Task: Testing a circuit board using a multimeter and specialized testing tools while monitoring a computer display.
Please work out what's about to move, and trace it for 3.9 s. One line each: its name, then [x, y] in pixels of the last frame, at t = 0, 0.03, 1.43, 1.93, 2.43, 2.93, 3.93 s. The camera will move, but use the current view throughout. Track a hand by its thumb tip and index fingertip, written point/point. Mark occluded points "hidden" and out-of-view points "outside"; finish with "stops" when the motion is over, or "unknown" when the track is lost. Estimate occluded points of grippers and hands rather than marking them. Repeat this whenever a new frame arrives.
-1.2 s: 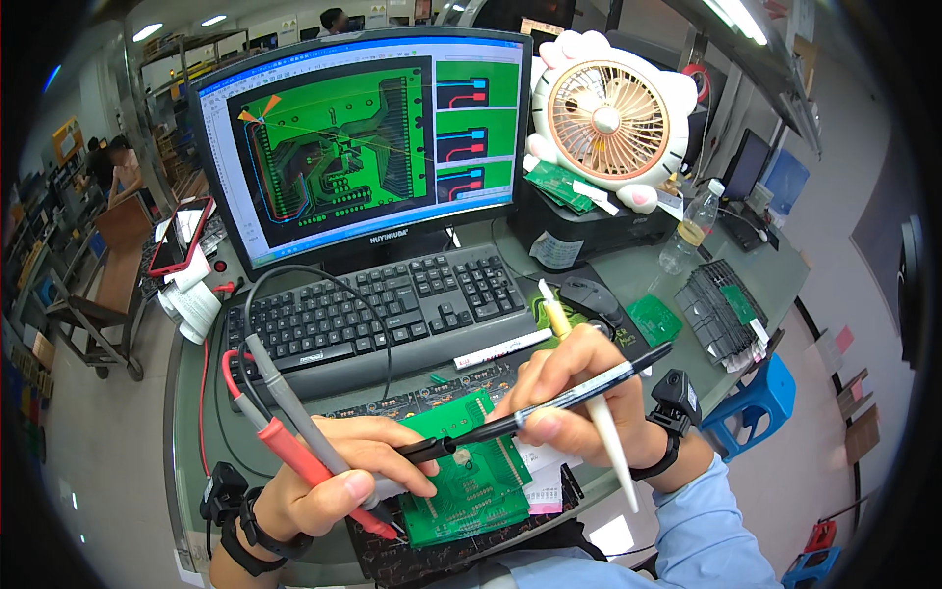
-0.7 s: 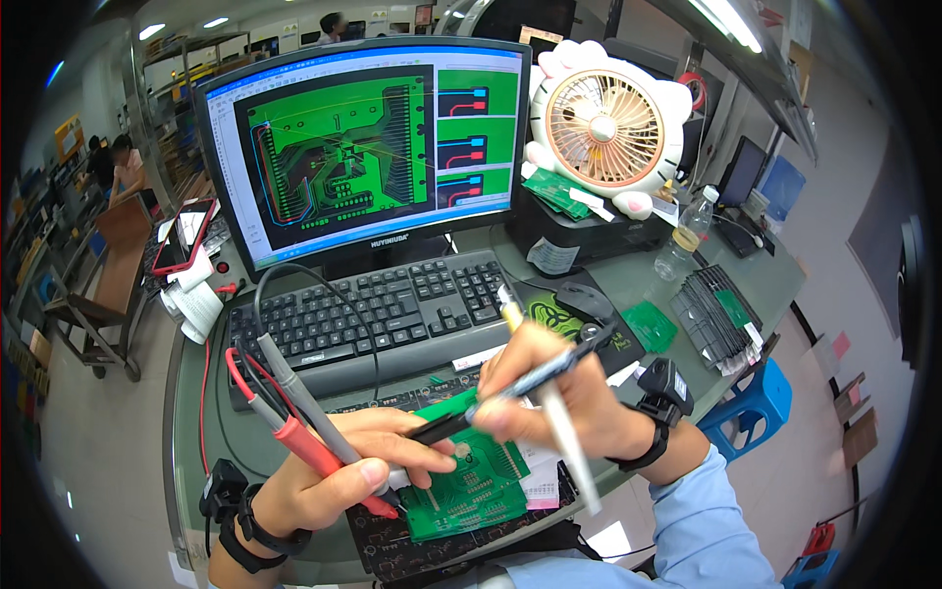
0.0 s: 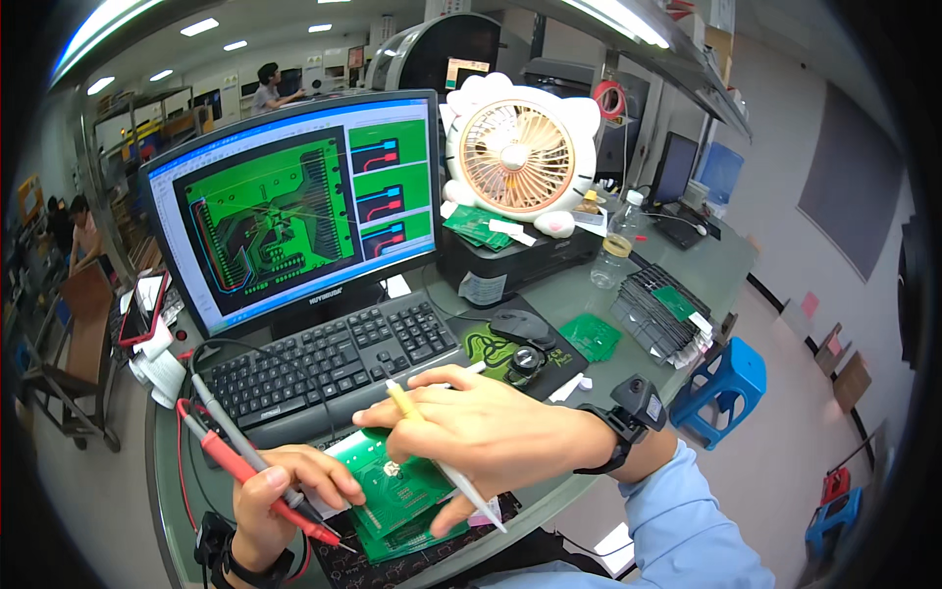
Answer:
red and grey multimeter probes: [247, 464] [248, 459] [305, 489] [311, 491] [314, 486] [218, 413] [252, 415]
white and yellow pen-shaped tool: [446, 459] [445, 459] [490, 318] [442, 304] [452, 345] [474, 356] [457, 460]
green circuit board: [395, 479] [396, 478] [476, 221] stops
left hand: [280, 470]/[339, 506] [275, 467]/[336, 507] [373, 500]/[367, 474] [380, 500]/[372, 476] [381, 496]/[374, 474] [244, 402]/[260, 420] [280, 418]/[294, 428]
right hand: [448, 519]/[410, 444] [443, 520]/[403, 447] [458, 309]/[451, 309] [423, 295]/[428, 293] [426, 341]/[430, 335] [431, 383]/[431, 356] [460, 531]/[418, 454]

